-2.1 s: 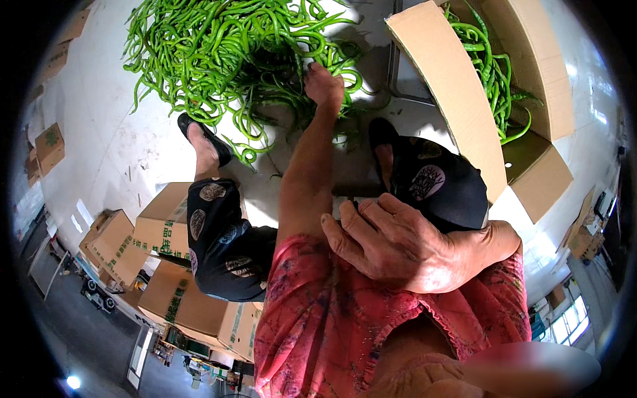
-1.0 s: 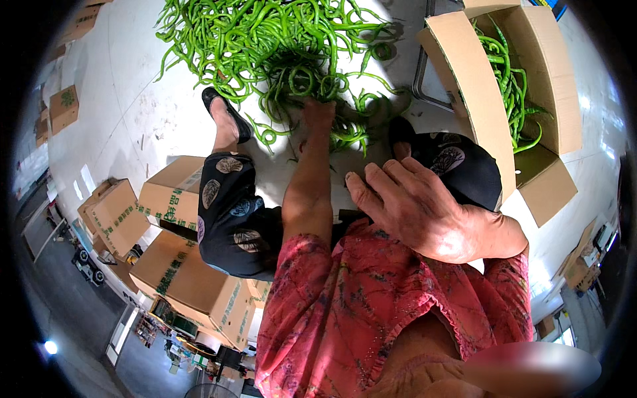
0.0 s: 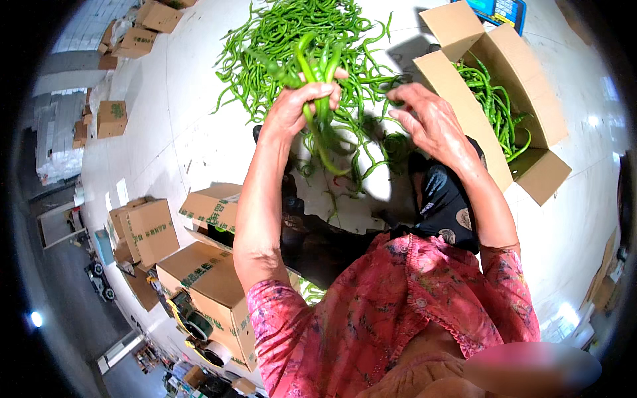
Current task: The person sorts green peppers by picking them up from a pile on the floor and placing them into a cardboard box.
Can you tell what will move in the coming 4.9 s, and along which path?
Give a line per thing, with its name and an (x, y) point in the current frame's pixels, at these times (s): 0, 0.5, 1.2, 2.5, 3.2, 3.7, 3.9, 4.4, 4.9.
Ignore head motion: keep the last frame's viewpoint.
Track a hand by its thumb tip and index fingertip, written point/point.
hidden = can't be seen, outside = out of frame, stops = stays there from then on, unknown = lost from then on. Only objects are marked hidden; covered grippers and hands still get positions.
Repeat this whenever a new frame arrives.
bunch of green peppers: (318, 88) (342, 142) (328, 136) (327, 126) (331, 127) (341, 131) (332, 124) (355, 132) (347, 129)
curved green pepper: (304, 55) (355, 94) (515, 75) hidden hidden hidden hidden hidden hidden
long green pepper: hidden hidden hidden (389, 108) (562, 137) (523, 148) hidden hidden hidden
pair of curled green peppers: hidden hidden hidden hidden hidden hidden hidden (363, 117) (387, 118)
left hand: (329, 86)/(343, 77) (359, 167)/(375, 152) (330, 141)/(357, 118) (321, 101)/(333, 92) (344, 115)/(348, 107) (346, 112)/(355, 103) (329, 106)/(346, 95) (354, 117)/(372, 102) (357, 114)/(371, 109)
right hand: (398, 112)/(397, 97) (381, 107)/(370, 81) (539, 82)/(536, 75) (397, 146)/(390, 144) (524, 134)/(526, 126) (525, 156)/(529, 143) (507, 147)/(508, 139) (365, 158)/(365, 127) (384, 139)/(373, 124)

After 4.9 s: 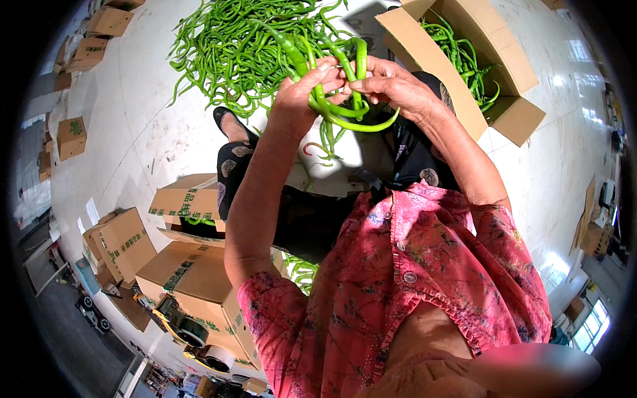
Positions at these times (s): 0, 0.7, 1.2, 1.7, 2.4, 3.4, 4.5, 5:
bunch of green peppers: (313, 85) (300, 82) (285, 85) (291, 87) (317, 83) (342, 62) (372, 31) (474, 38)
pair of curled green peppers: (354, 66) (354, 61) (476, 33) hidden hidden hidden hidden hidden
left hand: (323, 66)/(336, 62) (311, 63)/(319, 57) (291, 66)/(303, 58) (291, 59)/(308, 55) (308, 64)/(323, 58) (304, 60)/(290, 38) (352, 85)/(352, 63) (342, 111)/(345, 92)
right hand: (354, 86)/(340, 74) (354, 78)/(349, 67) (474, 37)/(463, 25) (481, 77)/(481, 66) (314, 96)/(315, 96) (337, 78)/(329, 72) (355, 46)/(354, 33) (467, 26)/(467, 16)

